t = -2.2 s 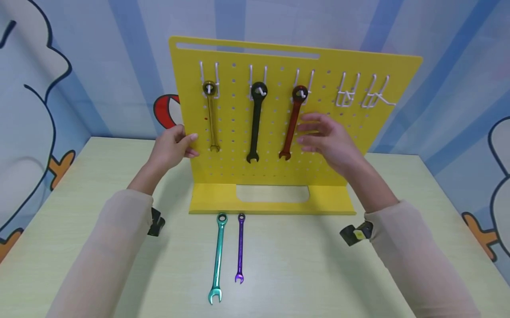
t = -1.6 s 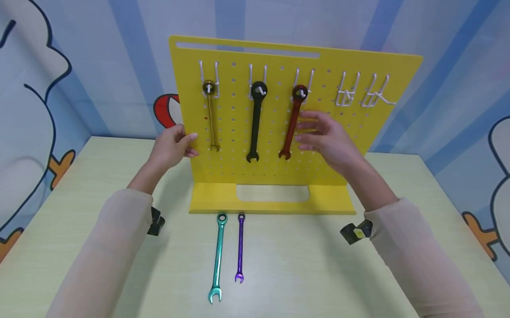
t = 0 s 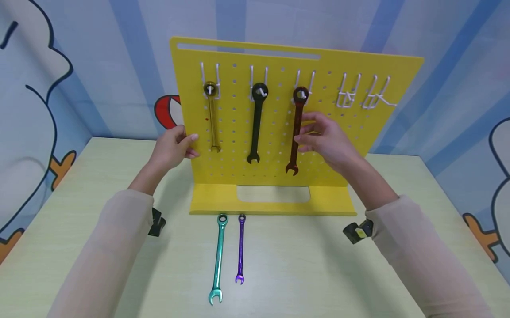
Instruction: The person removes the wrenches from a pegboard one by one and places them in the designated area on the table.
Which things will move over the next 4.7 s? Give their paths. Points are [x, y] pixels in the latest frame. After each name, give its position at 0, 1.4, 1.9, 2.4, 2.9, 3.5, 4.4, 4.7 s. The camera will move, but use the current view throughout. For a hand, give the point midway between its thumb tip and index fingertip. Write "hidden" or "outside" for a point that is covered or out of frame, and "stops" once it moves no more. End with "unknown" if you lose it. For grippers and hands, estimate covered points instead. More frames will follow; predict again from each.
red combination wrench: [296, 131] [300, 134] [301, 134] [303, 134] [304, 138] [305, 139] [302, 143] [301, 148]
right hand: [293, 132] [295, 138] [297, 137] [297, 139] [298, 140] [299, 143] [297, 147] [295, 152]

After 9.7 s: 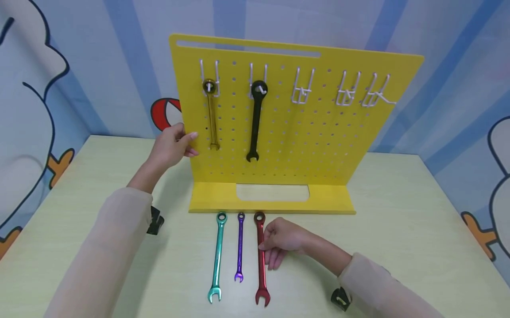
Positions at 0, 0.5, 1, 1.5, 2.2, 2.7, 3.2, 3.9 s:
right hand: [261, 243] [260, 242] [261, 242] [260, 240] [264, 227] [265, 218] [266, 202] [267, 173]

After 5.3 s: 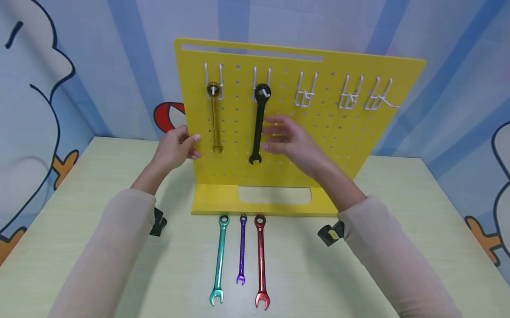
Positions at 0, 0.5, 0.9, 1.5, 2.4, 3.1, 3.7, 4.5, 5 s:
black combination wrench: [259, 125] [258, 126] [258, 128] [261, 133] [265, 137] [268, 142] [270, 145] [274, 148] hidden
right hand: [263, 135] [261, 134] [260, 134] [259, 133] [261, 132] [265, 137] [267, 139] [271, 143] unknown

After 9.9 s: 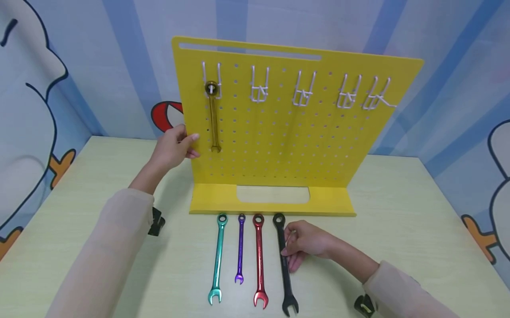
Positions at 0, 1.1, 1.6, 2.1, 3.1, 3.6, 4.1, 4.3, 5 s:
right hand: [280, 242] [281, 240] [281, 229] [283, 211] [274, 185] [265, 181] [258, 172] [254, 170] [241, 157]

